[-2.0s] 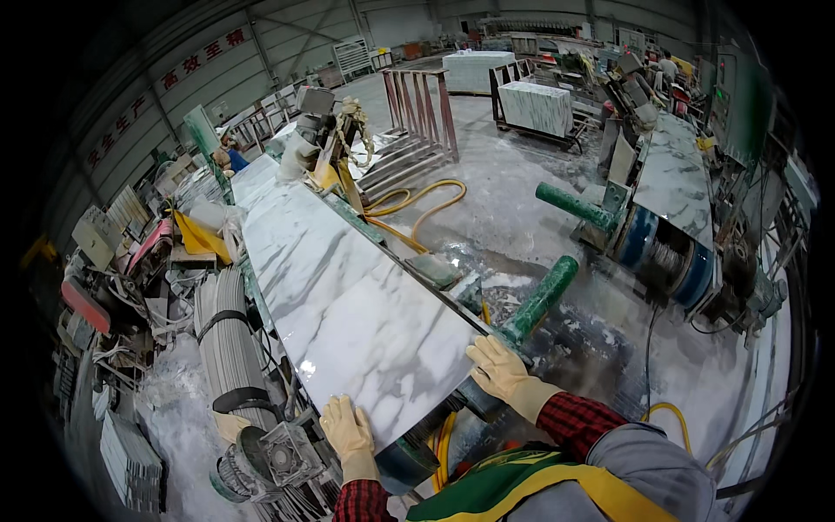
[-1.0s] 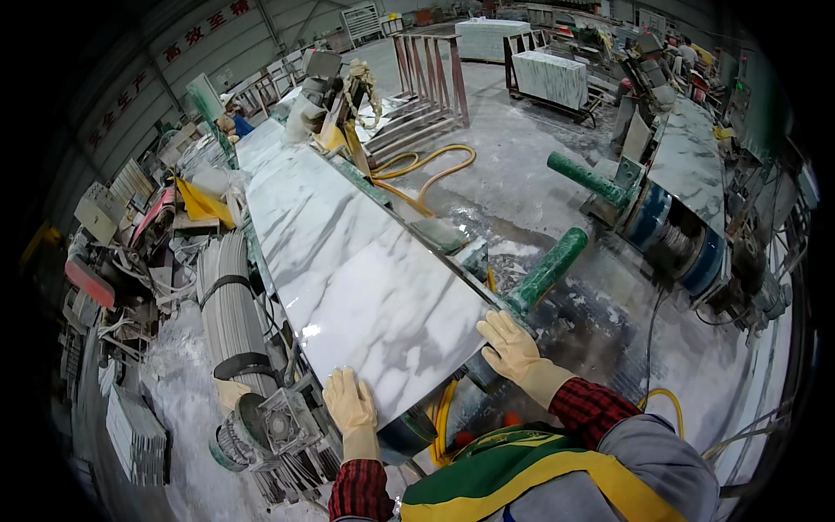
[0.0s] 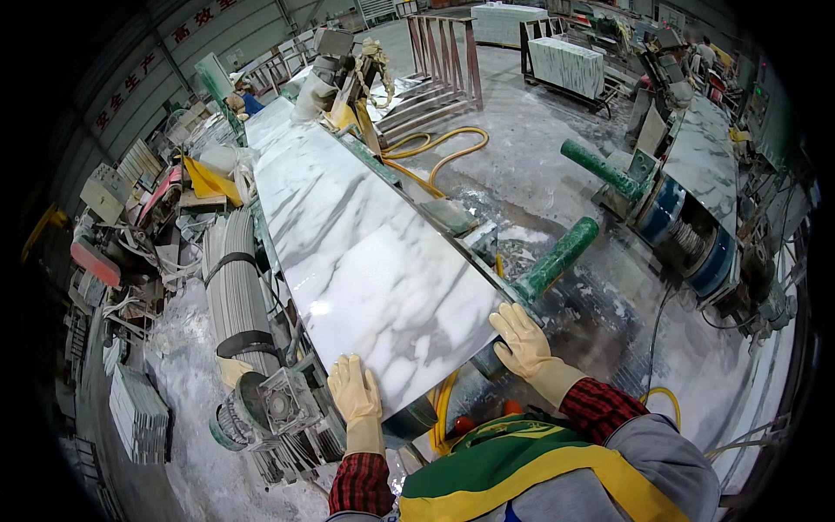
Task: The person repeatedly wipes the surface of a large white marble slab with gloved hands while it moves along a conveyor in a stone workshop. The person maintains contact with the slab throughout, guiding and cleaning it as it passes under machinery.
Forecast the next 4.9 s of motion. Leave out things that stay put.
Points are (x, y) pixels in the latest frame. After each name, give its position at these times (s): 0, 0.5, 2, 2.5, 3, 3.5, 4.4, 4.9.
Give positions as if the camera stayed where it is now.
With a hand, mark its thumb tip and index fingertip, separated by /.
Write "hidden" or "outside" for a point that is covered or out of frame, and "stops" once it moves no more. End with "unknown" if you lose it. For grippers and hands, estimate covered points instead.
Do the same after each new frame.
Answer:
white marble tile with branching grey veins: (398, 308) (400, 311) (408, 320) (413, 332) (410, 329) (415, 337) stops
left hand: (369, 374)/(356, 358) (370, 378)/(357, 361) (376, 390)/(363, 372) (397, 431)/(387, 409) (384, 401)/(374, 380) (371, 379)/(359, 357) (341, 326)/(331, 308) (304, 305)/(299, 306)
right hand: (500, 344)/(495, 317) (502, 348)/(498, 320) (511, 356)/(507, 330) (516, 359)/(511, 333) (525, 370)/(524, 367) (492, 373)/(503, 384) (511, 384)/(515, 386) (516, 395)/(523, 400)

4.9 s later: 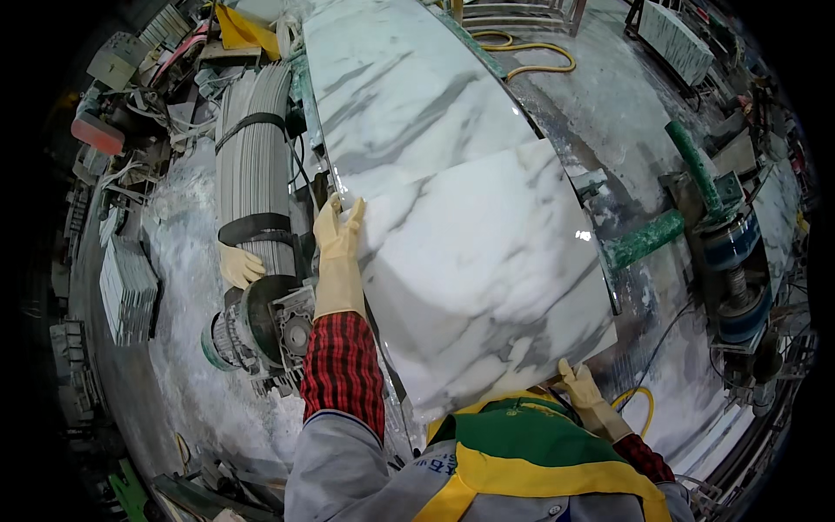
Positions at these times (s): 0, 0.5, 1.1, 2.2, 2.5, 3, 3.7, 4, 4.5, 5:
white marble tile with branching grey veins: (480, 271) (491, 278) (503, 287) (709, 314) (714, 309) (731, 292) (736, 277) (737, 275) stops
left hand: (349, 194)/(338, 192) (384, 180)/(385, 178) (473, 195)/(442, 198) (687, 240)/(665, 240) (703, 241)/(686, 239) (722, 223)/(710, 224) (727, 221)/(715, 223) (726, 220)/(713, 218) (723, 217)/(711, 212) (729, 218)/(720, 219)
right hand: (557, 365)/(556, 369) (558, 368)/(557, 375) (558, 360)/(535, 379) (741, 347)/(736, 347) (737, 348)/(728, 352) (746, 339)/(741, 343) (730, 356)/(715, 361) (729, 353)/(718, 357) (730, 348)/(720, 352) (734, 347)/(723, 354)

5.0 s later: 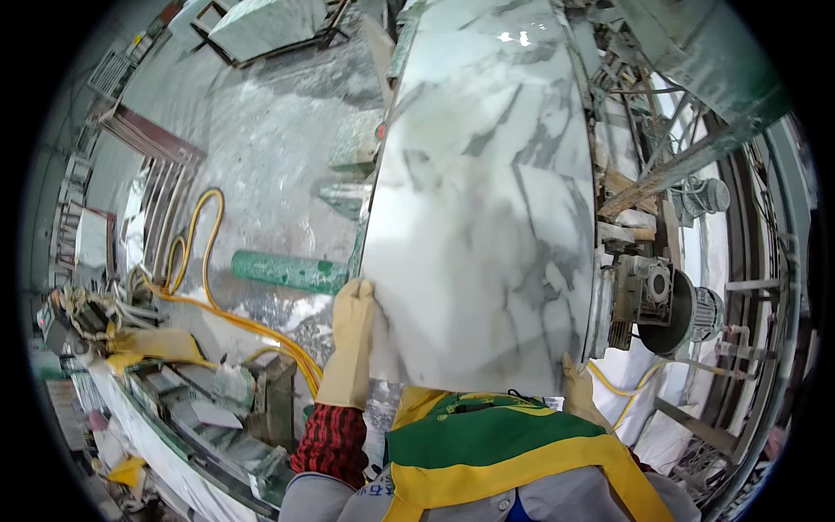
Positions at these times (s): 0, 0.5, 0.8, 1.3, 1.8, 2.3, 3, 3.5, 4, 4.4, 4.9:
white marble tile with branching grey veins: (479, 268) (461, 285) (437, 330) (475, 263) (476, 263) (484, 269) (478, 252) (486, 282) (484, 299) (486, 260) (491, 248)
left hand: (367, 281)/(367, 284) (330, 290)/(339, 288) (322, 370)/(333, 364) (377, 456)/(371, 437) (392, 466)/(388, 457) (381, 439)/(379, 430) (397, 458)/(391, 452) (388, 435)/(383, 414) (391, 436)/(389, 417) (384, 445)/(381, 435) (371, 449)/(372, 444)
right hand: (565, 353)/(562, 354) (579, 340)/(575, 343) (547, 342)/(560, 305) (395, 285)/(386, 250) (370, 331)/(352, 302) (372, 357)/(350, 326) (366, 337)/(350, 308) (451, 331)/(438, 305) (531, 329)/(524, 306) (417, 314)/(401, 288) (413, 317)/(398, 313)

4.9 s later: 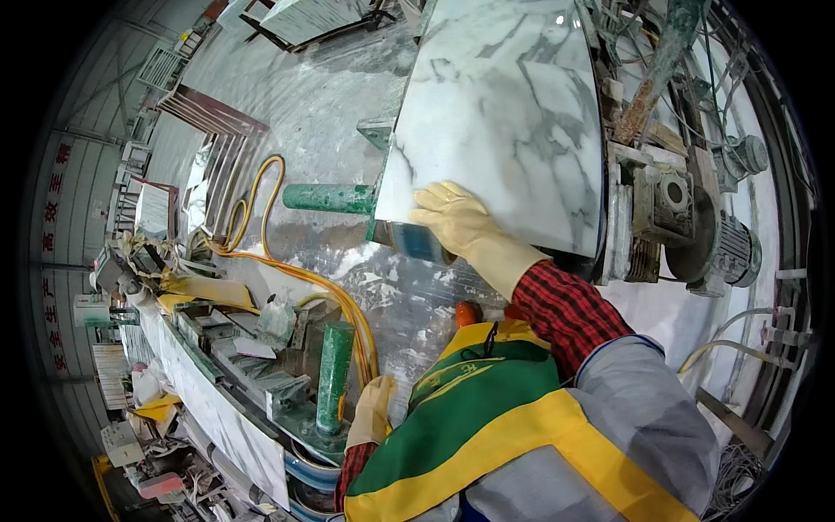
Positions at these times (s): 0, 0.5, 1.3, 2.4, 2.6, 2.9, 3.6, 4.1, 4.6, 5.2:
white marble tile with branching grey veins: (494, 150) (508, 145) (497, 139) (392, 151) stops
white marble tile with broad diagonal grey streaks: (243, 444) (243, 444) (243, 444) (261, 452) (275, 444) (288, 442) (276, 440) stops
left hand: (389, 377)/(393, 377) (418, 353)/(417, 348) (421, 390)/(420, 381) (380, 503)/(380, 495) (362, 515)/(363, 509) (338, 515)/(328, 511) (291, 475)/(274, 471) (290, 479)/(275, 475) stops
right hand: (430, 221)/(417, 218) (543, 233)/(535, 228) (593, 224)/(581, 215) (309, 463)/(294, 455) (291, 443)/(274, 431) (271, 427)/(257, 418) (285, 431)/(270, 419) (284, 435)/(269, 424) (285, 452)/(269, 440) (294, 468)/(275, 459)

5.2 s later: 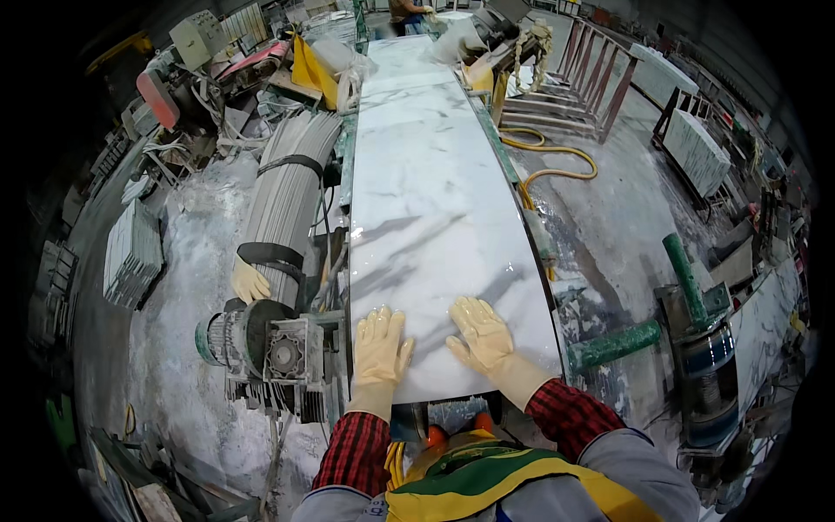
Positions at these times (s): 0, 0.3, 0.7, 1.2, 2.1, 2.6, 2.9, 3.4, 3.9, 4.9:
white marble tile with broad diagonal grey streaks: (446, 295) (446, 300) (455, 304) (457, 311) (456, 319) (454, 325) (451, 322) (454, 318) (454, 336) (440, 365)
left hand: (409, 341)/(399, 314) (408, 342)/(397, 313) (406, 346)/(393, 316) (406, 350)/(392, 319) (408, 359)/(397, 330) (408, 364)/(399, 335) (412, 369)/(402, 340) (414, 379)/(403, 351) (409, 377)/(400, 346) (408, 405)/(400, 375)
right hand: (452, 340)/(456, 306) (494, 327)/(501, 297) (498, 336)/(502, 304) unknown

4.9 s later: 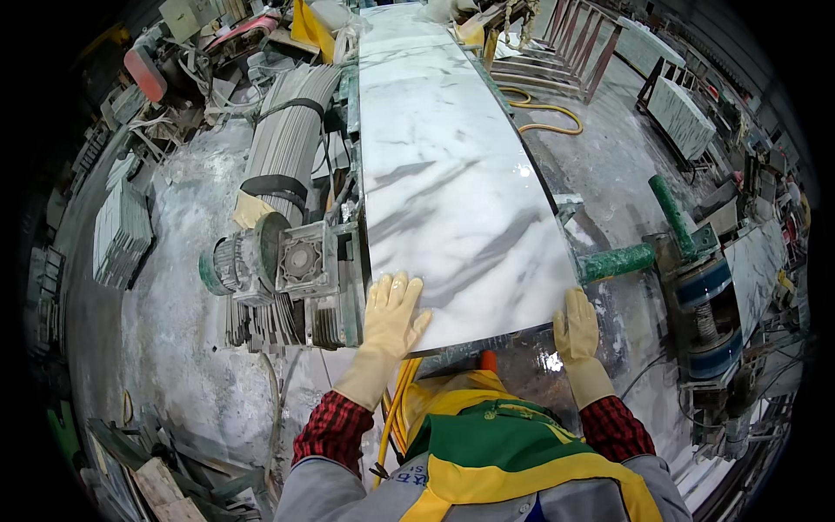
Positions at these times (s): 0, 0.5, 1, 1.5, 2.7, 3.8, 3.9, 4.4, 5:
white marble tile with broad diagonal grey streaks: (462, 252) (467, 255) (468, 256) (470, 258) (470, 273) (467, 263) (463, 265) (601, 271) (680, 331)
left hand: (425, 314)/(416, 281) (420, 273)/(413, 245) (416, 276)/(410, 249) (418, 287)/(412, 260) (408, 313)/(408, 286) (434, 180)/(407, 174) (406, 188)/(377, 182) (506, 213)/(486, 223) (654, 259)/(629, 267)
right hand: (558, 313)/(572, 291) (559, 320)/(573, 296) (557, 323)/(571, 300) (558, 328)/(573, 305) (524, 334)/(522, 344) (491, 347)/(487, 345) (486, 349)/(480, 338) (633, 352)/(632, 348) (713, 359)/(708, 359)

